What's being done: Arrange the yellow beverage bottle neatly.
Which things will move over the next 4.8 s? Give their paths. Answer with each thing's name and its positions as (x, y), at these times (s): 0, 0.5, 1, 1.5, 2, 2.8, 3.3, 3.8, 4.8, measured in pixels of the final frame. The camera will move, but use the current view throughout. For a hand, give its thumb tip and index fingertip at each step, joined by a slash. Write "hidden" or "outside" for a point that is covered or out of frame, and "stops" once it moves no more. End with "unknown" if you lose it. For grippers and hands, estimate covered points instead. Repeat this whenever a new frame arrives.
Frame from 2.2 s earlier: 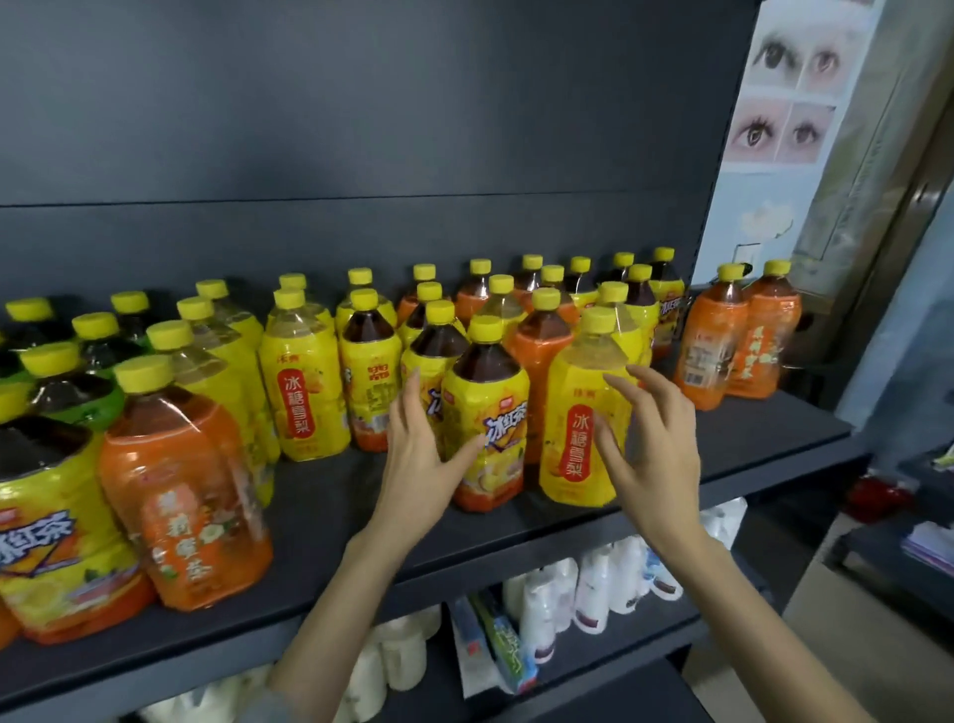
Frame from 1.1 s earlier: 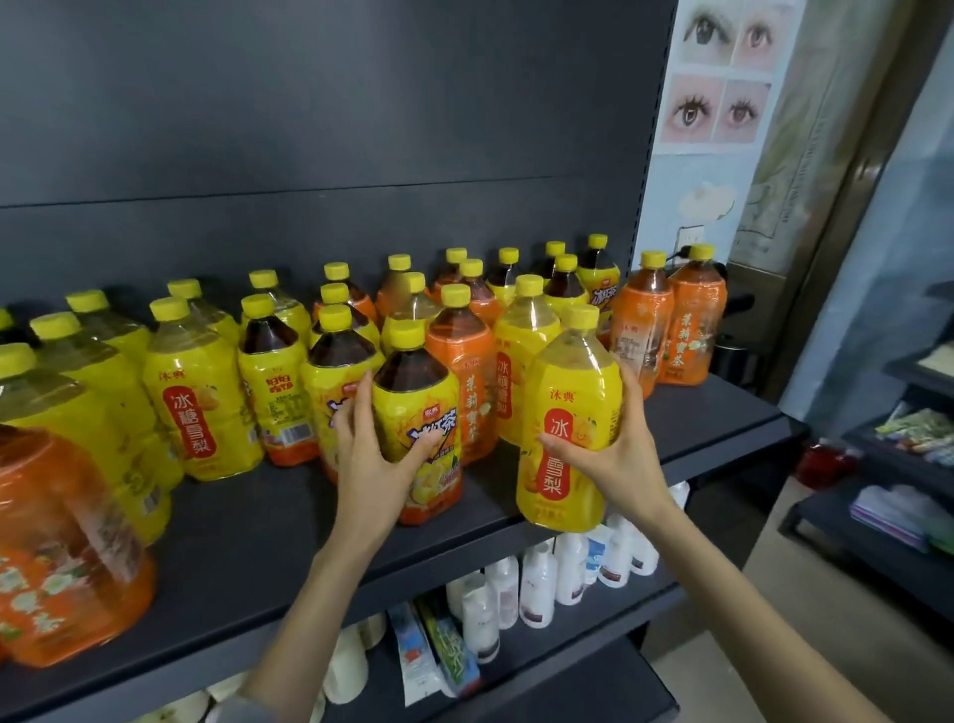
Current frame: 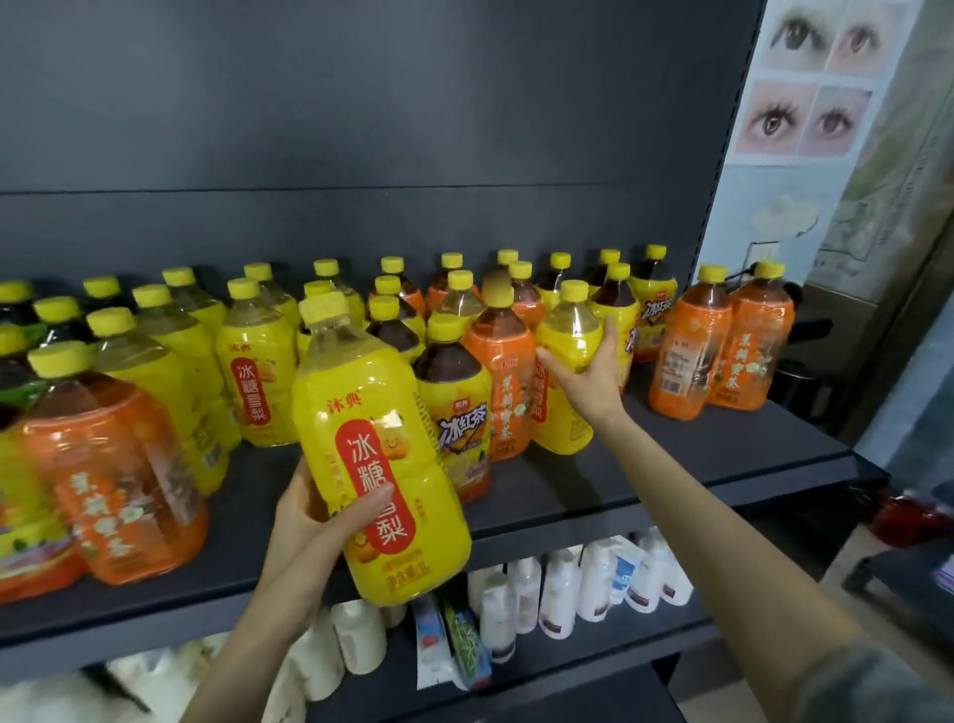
yellow pear drink bottle: (380, 455) (309, 495) (271, 502) (258, 435) (257, 393) (231, 381) (179, 352) stops
yellow pear drink bottle: (566, 370) (583, 396) (513, 450) (352, 442) (338, 437) (345, 436) (342, 439) (276, 438) (262, 434)
yellow-label iced tea bottle: (455, 410) (455, 410) (455, 410) (455, 410) (455, 410) (455, 410) (455, 410) (455, 410) (538, 395)
left hand: (392, 522)/(367, 438) (329, 548)/(294, 466) (308, 522)/(249, 478) (308, 461)/(222, 415) (298, 424)/(215, 381) (281, 415)/(269, 351) (282, 386)/(252, 344) (307, 415)/(242, 344) (291, 409)/(214, 347)
right hand: (537, 350)/(608, 313) (557, 390)/(618, 347) (508, 453)/(546, 381) (317, 465)/(391, 380) (298, 451)/(386, 379) (304, 453)/(385, 378) (303, 457)/(379, 379) (353, 400)/(367, 368) (520, 396)/(546, 345)

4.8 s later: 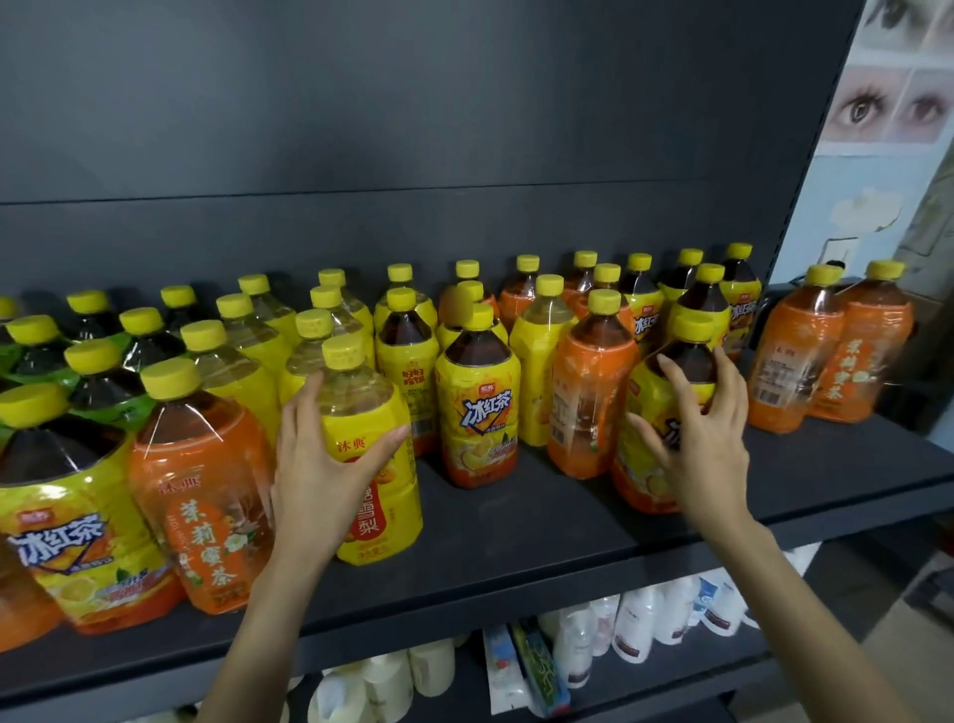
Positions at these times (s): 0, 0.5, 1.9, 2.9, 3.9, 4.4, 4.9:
yellow-label iced tea bottle: (671, 414) (698, 346) stops
yellow-label iced tea bottle: (479, 398) (476, 395) (665, 415) (662, 403) stops
yellow-label iced tea bottle: (407, 370) (407, 370) (407, 370) (415, 382) (582, 431) (599, 428) (584, 424)
right hand: (632, 412)/(661, 356) (427, 399)/(473, 325) (634, 418)/(666, 352) (388, 363)/(416, 285) (573, 449)/(562, 397) (563, 442)/(575, 389) (455, 377)/(463, 321)

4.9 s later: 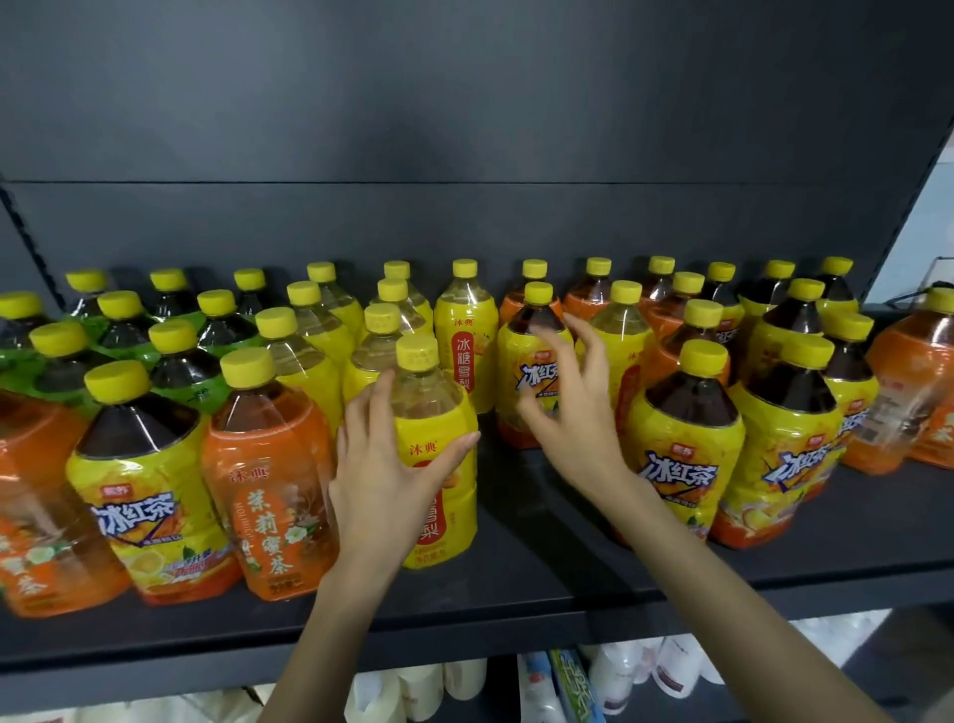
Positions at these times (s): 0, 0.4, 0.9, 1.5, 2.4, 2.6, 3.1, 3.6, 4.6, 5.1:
yellow pear drink bottle: (428, 453) (428, 453) (428, 453) (428, 453) (428, 453) (428, 453) (428, 453) (424, 451) (474, 404) (474, 403)
yellow-label iced tea bottle: (534, 367) (525, 366) (533, 417) (556, 435) stops
yellow pear drink bottle: (620, 350) (620, 350) (620, 350) (620, 350) (556, 351) (513, 375) (473, 354) (472, 312) stops
orange jasmine tea bottle: (271, 479) (271, 479) (271, 479) (271, 479) (271, 479) (271, 479) (271, 479) (271, 479) (271, 479) (281, 462)
left hand: (476, 434)/(388, 361) (474, 433)/(389, 359) (472, 435)/(388, 362) (474, 436)/(389, 363) (475, 433)/(393, 365) (473, 433)/(390, 365) (475, 434)/(394, 365) (415, 495)/(369, 429) (356, 483)/(238, 454) (327, 490)/(221, 447)
right hand: (522, 385)/(536, 327) (491, 367)/(539, 284) (501, 427)/(518, 349) (581, 275)/(572, 229) (548, 317)/(543, 302) (499, 320)/(497, 303) (451, 309)/(452, 291) (408, 426)/(413, 349) (409, 441)/(482, 351) (452, 400)/(526, 344)

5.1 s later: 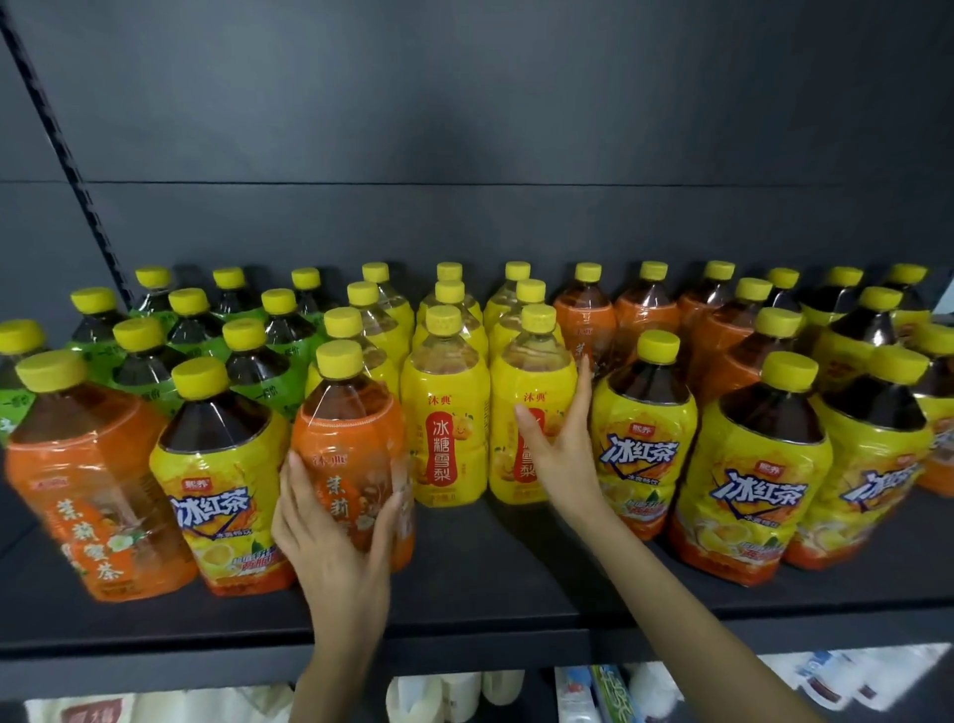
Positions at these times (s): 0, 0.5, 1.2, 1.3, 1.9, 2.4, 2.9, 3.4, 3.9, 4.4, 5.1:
yellow pear drink bottle: (532, 408) (531, 408) (550, 378) stops
yellow-label iced tea bottle: (753, 471) (753, 471) (753, 471) (762, 476) (776, 485) (778, 485) (747, 483) (668, 476) (649, 469) (632, 468) (636, 468)
yellow-label iced tea bottle: (641, 437) (641, 437) (641, 437) (641, 437) (668, 442) (655, 457) (556, 475) (497, 462) stops
orange jasmine tea bottle: (750, 361) (750, 361) (750, 361) (750, 361) (750, 361) (750, 361) (750, 361) (750, 361) (746, 421) (736, 418) (742, 414)
orange jasmine tea bottle: (352, 462) (364, 462) (396, 463) stops
left hand: (400, 493)/(294, 445) (402, 497)/(302, 450) (440, 507)/(339, 443) (446, 498)/(330, 443) (712, 401)/(636, 328) (704, 424)/(619, 349) (605, 436)/(514, 361) (687, 450)/(609, 367) (712, 452)/(621, 368) (697, 451)/(601, 377) (705, 453)/(609, 373)
right hand: (512, 405)/(587, 349) (501, 412)/(563, 350) (727, 393)/(772, 346) (751, 406)/(813, 356) (720, 468)/(844, 386) (729, 477)/(827, 402) (705, 476)/(804, 403) (670, 469)/(691, 399) (777, 337)/(736, 302) (718, 328)/(724, 305) (690, 441)/(763, 365)

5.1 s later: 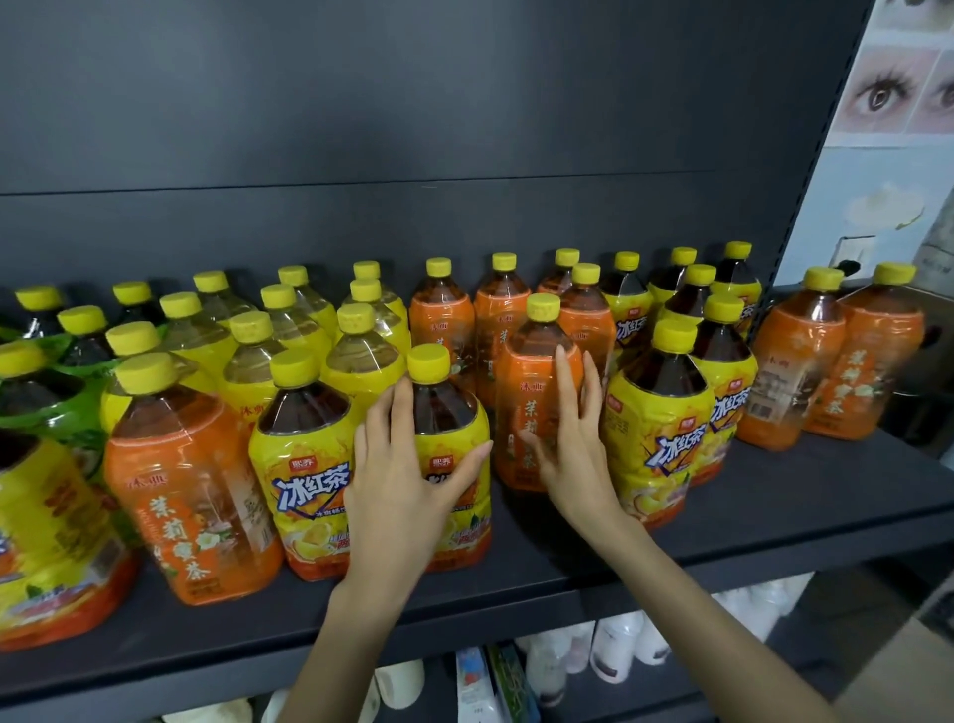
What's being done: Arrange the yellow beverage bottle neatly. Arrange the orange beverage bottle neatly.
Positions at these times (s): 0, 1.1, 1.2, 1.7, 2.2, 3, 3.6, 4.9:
orange jasmine tea bottle: (537, 395) (445, 335) (447, 336) (449, 352) stops
orange jasmine tea bottle: (587, 316) (587, 316) (587, 316) (578, 336) (576, 340) (557, 346) (516, 352) (515, 355)
left hand: (489, 437)/(406, 367) (493, 437)/(408, 374) (497, 439)/(412, 374) (492, 442)/(408, 374) (492, 437)/(408, 374) (491, 437)/(407, 374) (489, 442)/(409, 374) (428, 552)/(408, 478)
right hand: (523, 425)/(564, 346) (439, 395)/(474, 319) (450, 390)/(475, 322) (528, 354)/(582, 305) (542, 344)/(608, 321) (523, 359)/(592, 331) (482, 371)/(555, 327) (595, 502)/(595, 461)

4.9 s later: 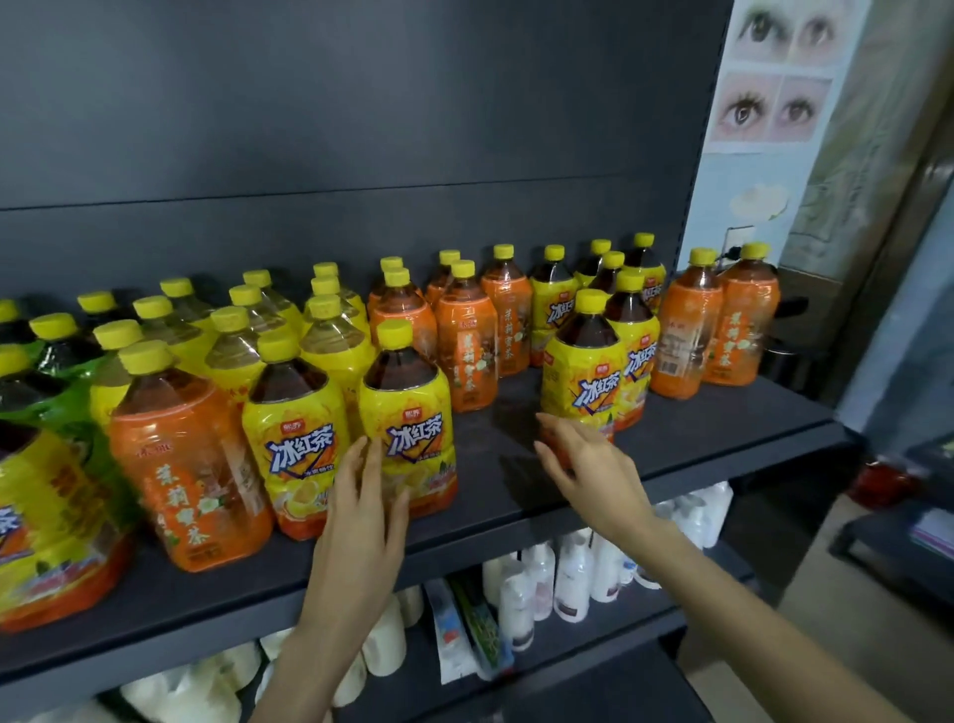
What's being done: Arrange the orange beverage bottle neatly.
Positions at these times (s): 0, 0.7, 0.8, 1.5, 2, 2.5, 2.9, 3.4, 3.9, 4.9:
yellow-label iced tea bottle: (584, 376) (584, 376) (584, 376) (592, 375) (600, 366) (612, 356) (636, 347) (642, 333) stops
orange jasmine tea bottle: (687, 326) (687, 326) (687, 326) (691, 326) (688, 330) (727, 336) (744, 334) (728, 345) (659, 386) (562, 342)
left hand: (407, 489)/(385, 433) (551, 438)/(516, 402) (579, 424)/(530, 385) (619, 387)/(582, 325) (625, 381)/(585, 322) (650, 356)/(569, 316) (665, 350)/(588, 309) (798, 411)/(729, 343) (726, 425)/(655, 373) (454, 413)/(379, 369)
right hand: (539, 440)/(538, 410) (754, 415)/(753, 376) (758, 399)/(756, 358) (682, 312)/(712, 261) (676, 332)/(720, 273) (724, 336)/(757, 274) (755, 332)/(771, 274) (748, 348)/(748, 283) (699, 387)/(670, 312) (537, 346)/(586, 287)

